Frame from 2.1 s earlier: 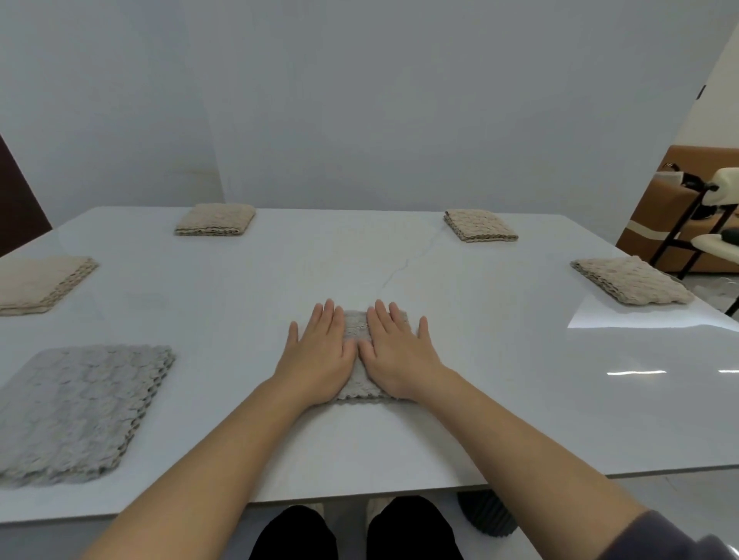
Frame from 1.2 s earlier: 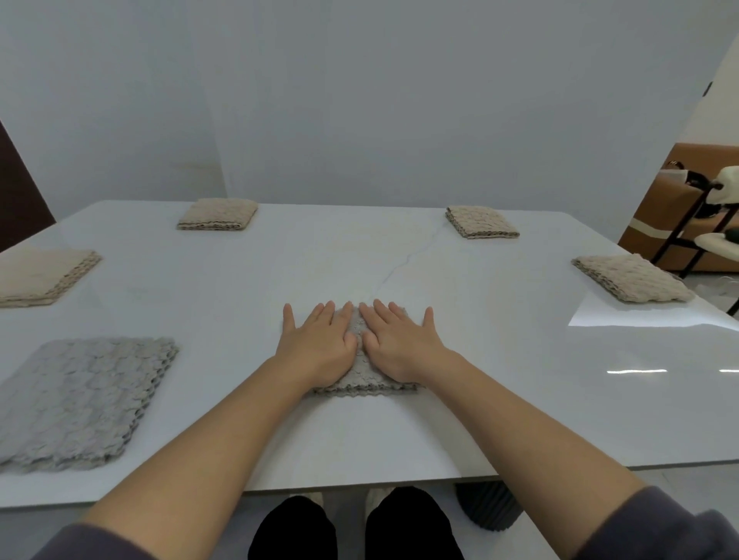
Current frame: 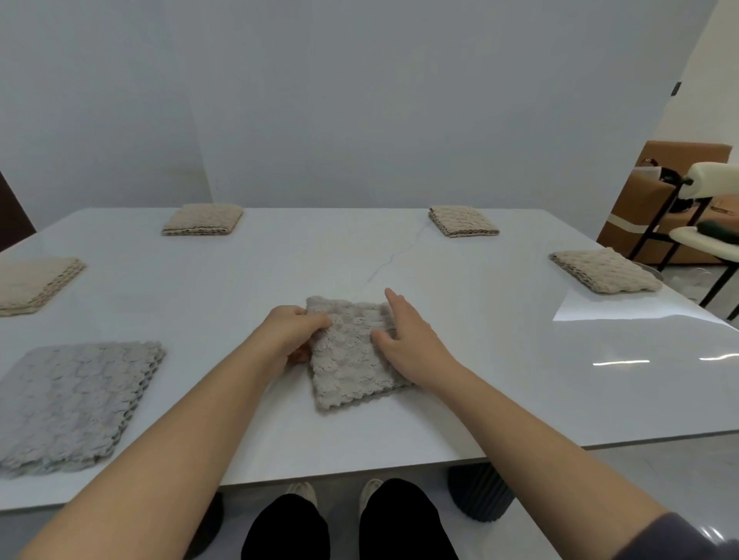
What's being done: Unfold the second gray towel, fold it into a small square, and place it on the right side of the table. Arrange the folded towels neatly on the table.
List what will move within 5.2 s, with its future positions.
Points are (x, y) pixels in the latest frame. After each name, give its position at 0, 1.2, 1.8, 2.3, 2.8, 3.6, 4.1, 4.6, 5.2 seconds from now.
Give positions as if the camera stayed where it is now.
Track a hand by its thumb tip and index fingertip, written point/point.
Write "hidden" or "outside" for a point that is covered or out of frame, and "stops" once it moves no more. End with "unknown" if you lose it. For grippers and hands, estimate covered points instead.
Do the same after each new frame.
folded gray towel: (356, 351) (562, 374) stops
left hand: (330, 319)/(322, 326) (554, 381)/(527, 332) (553, 380)/(526, 331) (553, 381)/(525, 334) (285, 355)/(281, 311) (225, 359)/(225, 317) (263, 356)/(265, 319) (270, 371)/(265, 341) (149, 347)/(158, 321)
right hand: (374, 327)/(388, 286) (569, 335)/(582, 317) (555, 335)/(554, 313) (548, 338)/(551, 313) (386, 342)/(385, 309) (255, 351)/(260, 321) (297, 344)/(302, 315) (296, 347)/(306, 321) (225, 342)/(244, 318)

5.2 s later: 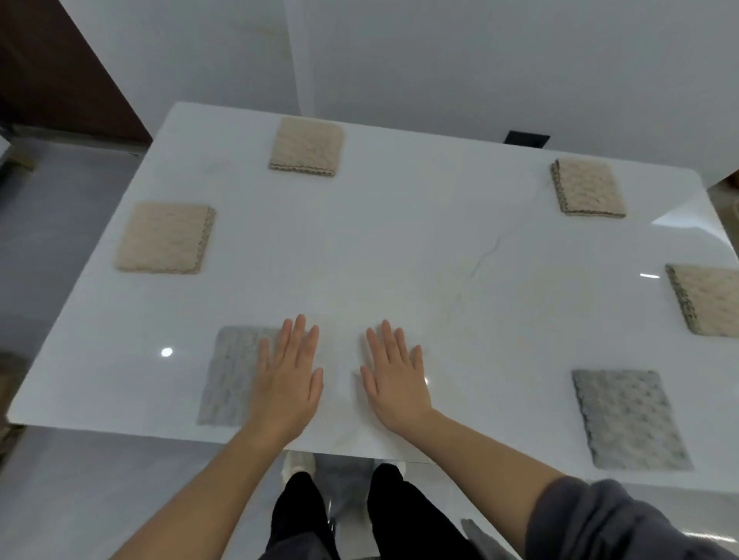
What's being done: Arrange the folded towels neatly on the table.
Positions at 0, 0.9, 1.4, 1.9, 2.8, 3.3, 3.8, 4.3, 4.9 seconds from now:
left hand: (315, 366)/(309, 327) (248, 373)/(249, 337) (243, 415)/(265, 379) (257, 420)/(292, 408) (251, 371)/(257, 335) (381, 363)/(388, 322) (463, 366)/(465, 328) (503, 355)/(510, 321) (609, 394)/(599, 355)
right hand: (365, 362)/(371, 328) (276, 373)/(292, 339) (281, 342)/(289, 313) (249, 352)/(245, 331) (291, 361)/(310, 325) (424, 361)/(430, 330) (509, 362)/(509, 332) (559, 345)/(557, 318) (684, 401)/(652, 361)

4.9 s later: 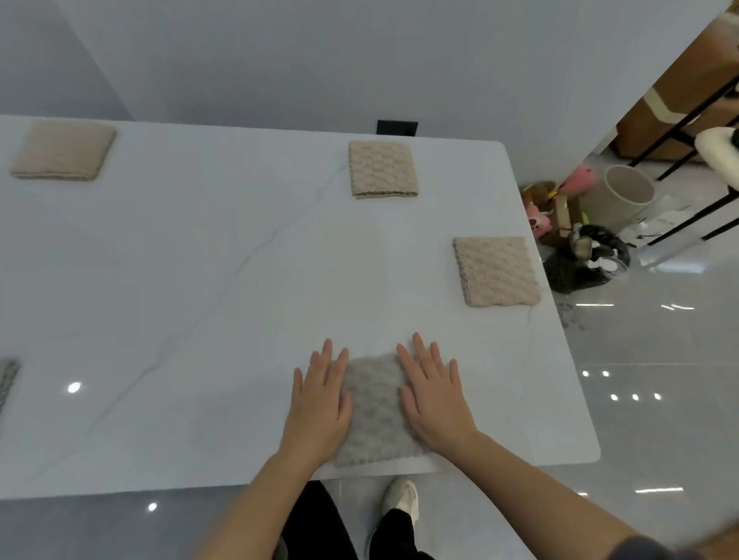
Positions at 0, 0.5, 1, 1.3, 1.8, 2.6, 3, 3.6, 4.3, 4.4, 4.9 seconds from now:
left hand: (345, 384)/(341, 344) (362, 400)/(356, 361) (357, 399)/(350, 361) (368, 445)/(382, 401) (387, 447)/(420, 426) (366, 408)/(360, 362) (369, 397)/(363, 356) (471, 379)/(466, 336) (561, 360)/(543, 326) (554, 347)/(536, 315) (516, 297)/(486, 277)
right hand: (405, 382)/(400, 342) (392, 403)/(397, 366) (382, 399)/(387, 363) (399, 358)/(390, 323) (354, 373)/(331, 354) (379, 405)/(381, 367) (398, 392)/(398, 356) (513, 379)/(491, 340) (593, 341)/(573, 310) (583, 327)/(561, 299) (518, 254)/(495, 235)

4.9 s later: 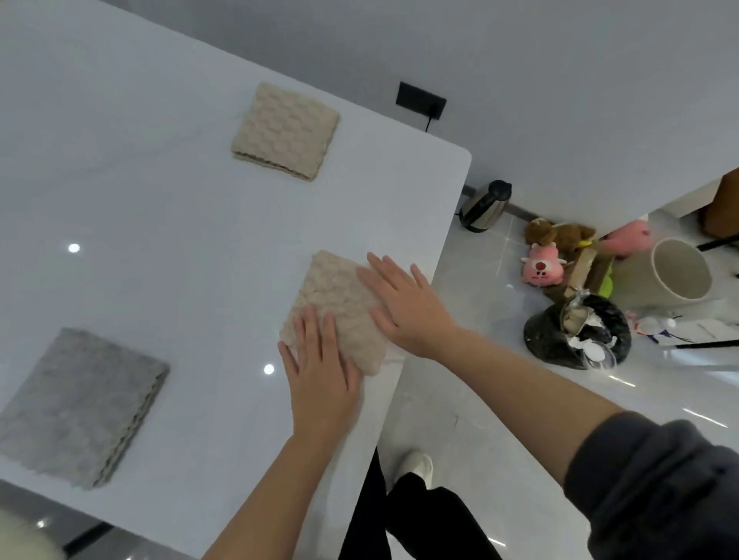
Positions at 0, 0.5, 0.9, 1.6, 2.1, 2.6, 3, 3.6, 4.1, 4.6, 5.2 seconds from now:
left hand: (344, 355)/(323, 314) (339, 325)/(296, 308) (344, 315)/(304, 298) (340, 298)/(343, 262) (335, 303)/(327, 262) (352, 329)/(321, 299) (379, 287)/(359, 252) (452, 185)/(430, 160) (400, 133)/(379, 110) (358, 120)/(328, 106) (316, 118)/(290, 146)
right hand: (376, 303)/(363, 266) (349, 289)/(322, 266) (351, 290)/(324, 269) (363, 317)/(376, 280) (371, 309)/(375, 270) (357, 306)/(338, 277) (403, 254)/(386, 225) (476, 162)/(454, 143) (418, 101)/(393, 89) (352, 83)/(327, 83) (280, 82)/(252, 95)

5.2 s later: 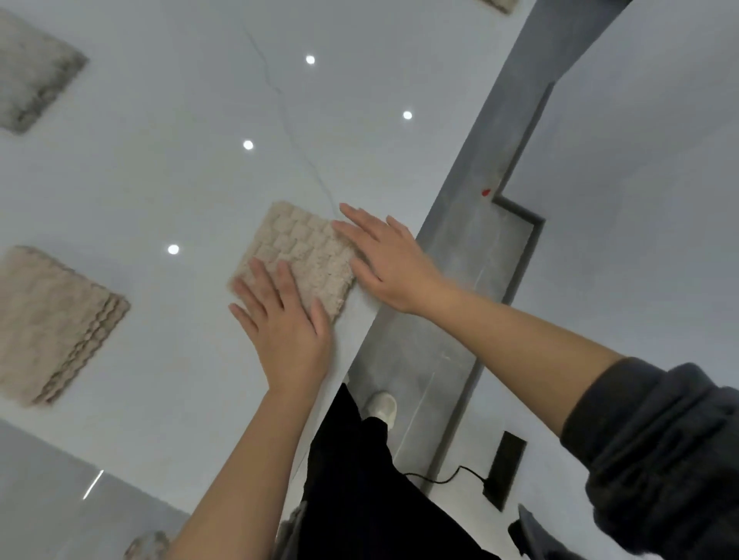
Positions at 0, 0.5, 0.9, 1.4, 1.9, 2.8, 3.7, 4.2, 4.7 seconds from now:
left hand: (309, 299)/(275, 265) (323, 282)/(285, 250) (325, 270)/(281, 241) (303, 263)/(273, 231) (312, 235)/(320, 198) (323, 246)/(308, 202) (508, 142)/(499, 108) (522, 50)/(516, 9) outside
right hand: (355, 256)/(336, 221) (325, 239)/(299, 214) (322, 233)/(296, 209) (346, 225)/(334, 189) (329, 250)/(349, 214) (355, 229)/(351, 193) (530, 126)/(522, 101) (537, 30)/(525, 14) outside

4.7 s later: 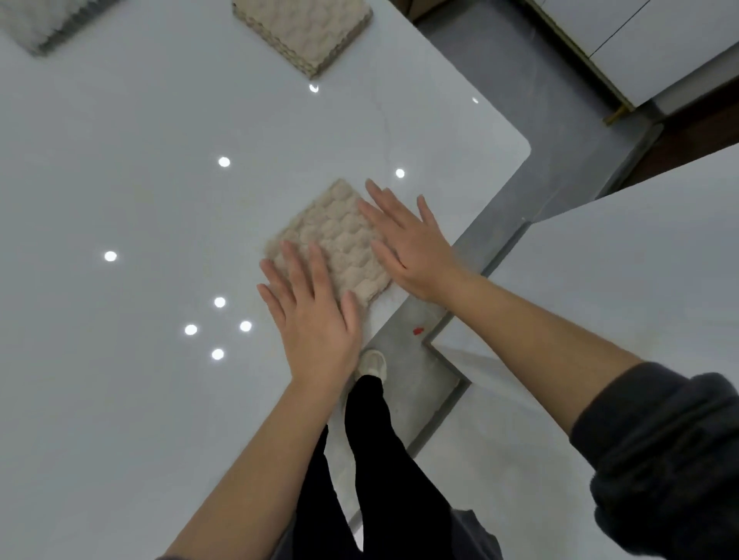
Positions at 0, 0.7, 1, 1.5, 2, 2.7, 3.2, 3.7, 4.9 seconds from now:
left hand: (340, 291)/(309, 247) (325, 259)/(294, 217) (335, 233)/(353, 198) (334, 255)/(349, 219) (330, 276)/(322, 230) (398, 208)/(387, 166) (413, 179)/(382, 141) (419, 127)/(373, 128) (357, 29)/(316, 45)
right hand: (374, 239)/(360, 200) (378, 233)/(370, 193) (359, 273)/(385, 234) (338, 277)/(370, 244) (351, 281)/(348, 244) (431, 173)/(412, 178) (419, 118)/(398, 125) (427, 67)/(410, 85) outside/(275, 15)

